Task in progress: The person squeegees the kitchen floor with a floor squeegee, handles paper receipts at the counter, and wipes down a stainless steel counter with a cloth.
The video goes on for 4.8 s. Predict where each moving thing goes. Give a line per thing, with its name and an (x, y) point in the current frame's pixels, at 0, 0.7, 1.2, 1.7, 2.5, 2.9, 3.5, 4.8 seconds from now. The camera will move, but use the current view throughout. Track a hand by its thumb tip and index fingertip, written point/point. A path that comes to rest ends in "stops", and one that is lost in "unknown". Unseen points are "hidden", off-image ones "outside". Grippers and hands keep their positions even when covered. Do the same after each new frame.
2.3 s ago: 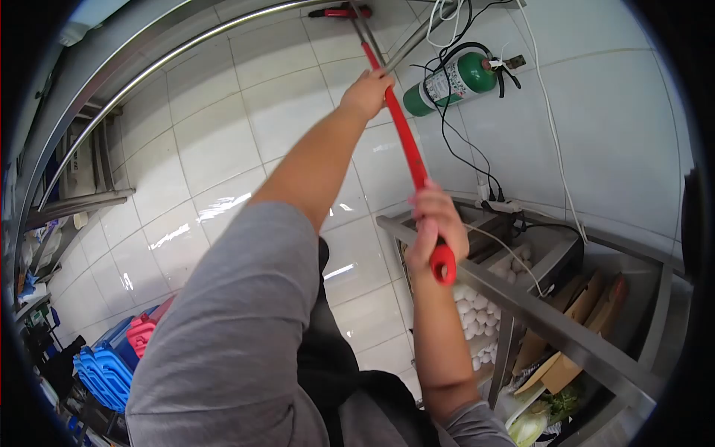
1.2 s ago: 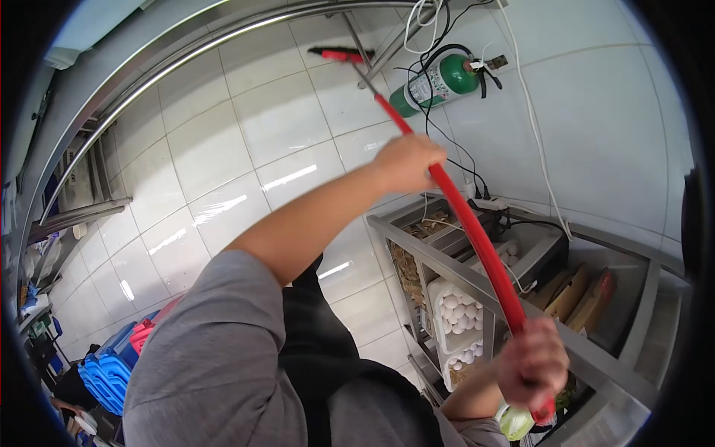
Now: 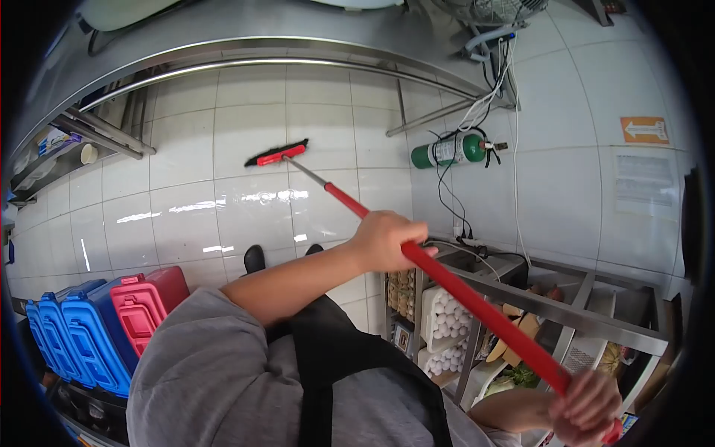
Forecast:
red-handled floor squeegee: (409, 249) (321, 225) (187, 105) (264, 255) (441, 189) (232, 161) (37, 218) (368, 258)
left hand: (427, 252)/(409, 247) (349, 229)/(341, 219) (216, 104)/(213, 98) (302, 240)/(289, 238) (453, 180)/(448, 172) (276, 141)/(272, 128) (62, 191)/(56, 187) (389, 237)/(384, 236)
right hand: (612, 424)/(586, 422) (579, 446)/(552, 440) (249, 156)/(252, 173) outside/(521, 442) (526, 183)/(525, 161) unknown

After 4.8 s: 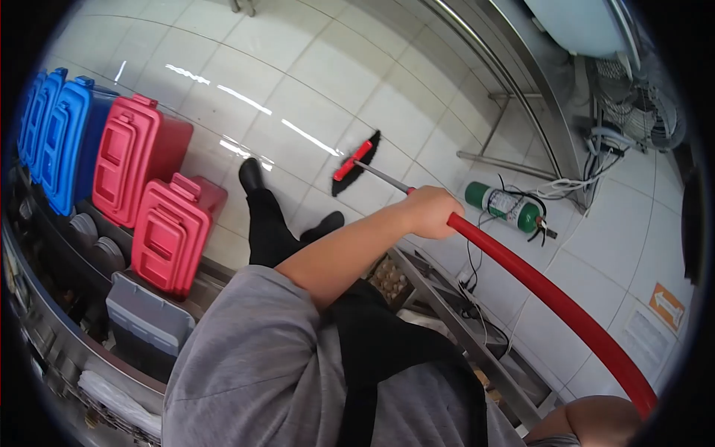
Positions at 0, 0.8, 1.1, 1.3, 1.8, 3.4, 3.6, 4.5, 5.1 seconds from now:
red-handled floor squeegee: (456, 221) (156, 9) (88, 21) hidden (141, 23) (539, 281) (530, 236) (457, 179) (223, 72)
left hand: (450, 227)/(445, 222) (243, 59)/(243, 55) (151, 34)/(149, 28) (110, 38)/(105, 26) (222, 55)/(221, 46) (522, 291)/(513, 276) (521, 253)/(509, 243) unknown

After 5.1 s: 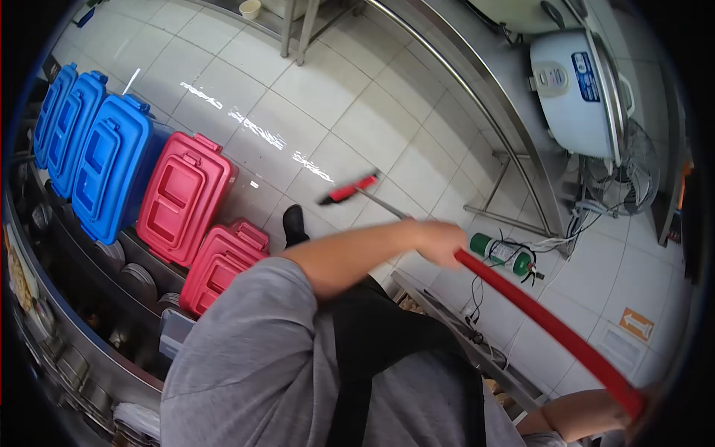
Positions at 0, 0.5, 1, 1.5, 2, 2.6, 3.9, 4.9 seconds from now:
red-handled floor squeegee: (463, 257) (291, 59) outside outside hidden hidden hidden hidden
left hand: (451, 265)/(441, 257) (322, 81)/(315, 70) (274, 28)/(265, 17) outside outside unknown

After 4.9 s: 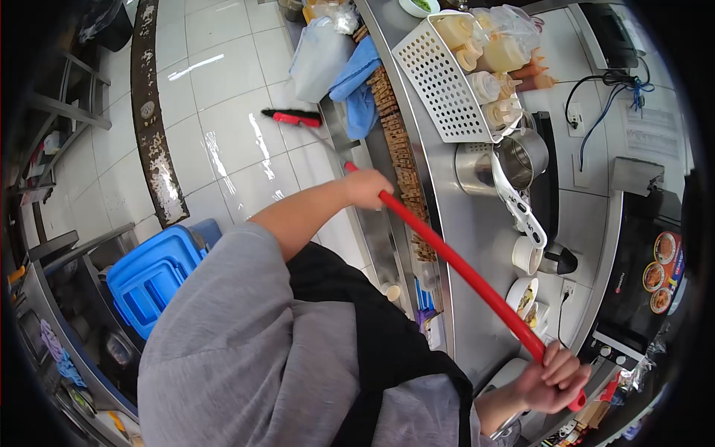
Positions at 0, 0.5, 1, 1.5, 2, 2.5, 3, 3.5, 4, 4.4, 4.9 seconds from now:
red-handled floor squeegee: (387, 198) (403, 284) (180, 127) (159, 83) outside outside hidden hidden hidden hidden hidden
left hand: (387, 201)/(384, 197) (406, 293)/(405, 287) (222, 123)/(214, 116) (219, 92)/(205, 80) outside outside outside unknown

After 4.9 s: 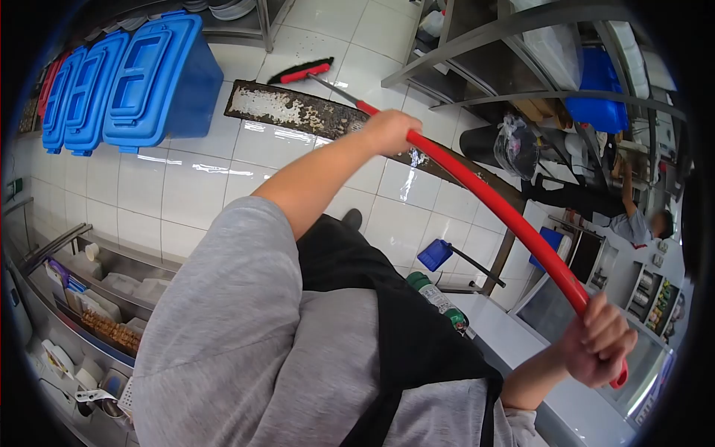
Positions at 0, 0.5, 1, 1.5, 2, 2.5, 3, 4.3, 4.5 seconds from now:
red-handled floor squeegee: (414, 137) (258, 215) (156, 280) (127, 365) (44, 244) hidden hidden hidden hidden

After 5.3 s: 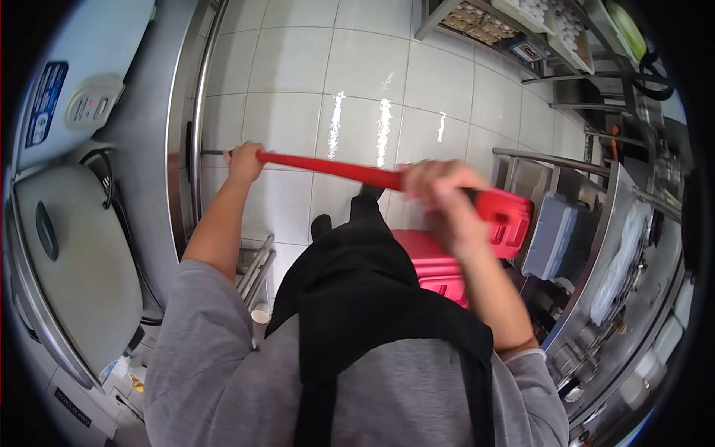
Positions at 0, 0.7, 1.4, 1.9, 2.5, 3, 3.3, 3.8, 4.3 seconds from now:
red-handled floor squeegee: (274, 158) (551, 78) outside outside outside outside outside (581, 26) (615, 104)
left hand: (277, 148)/(269, 154) (532, 99)/(530, 93) outside outside outside outside (476, 3)/outside (559, 71)/(555, 64) (559, 134)/(559, 133)

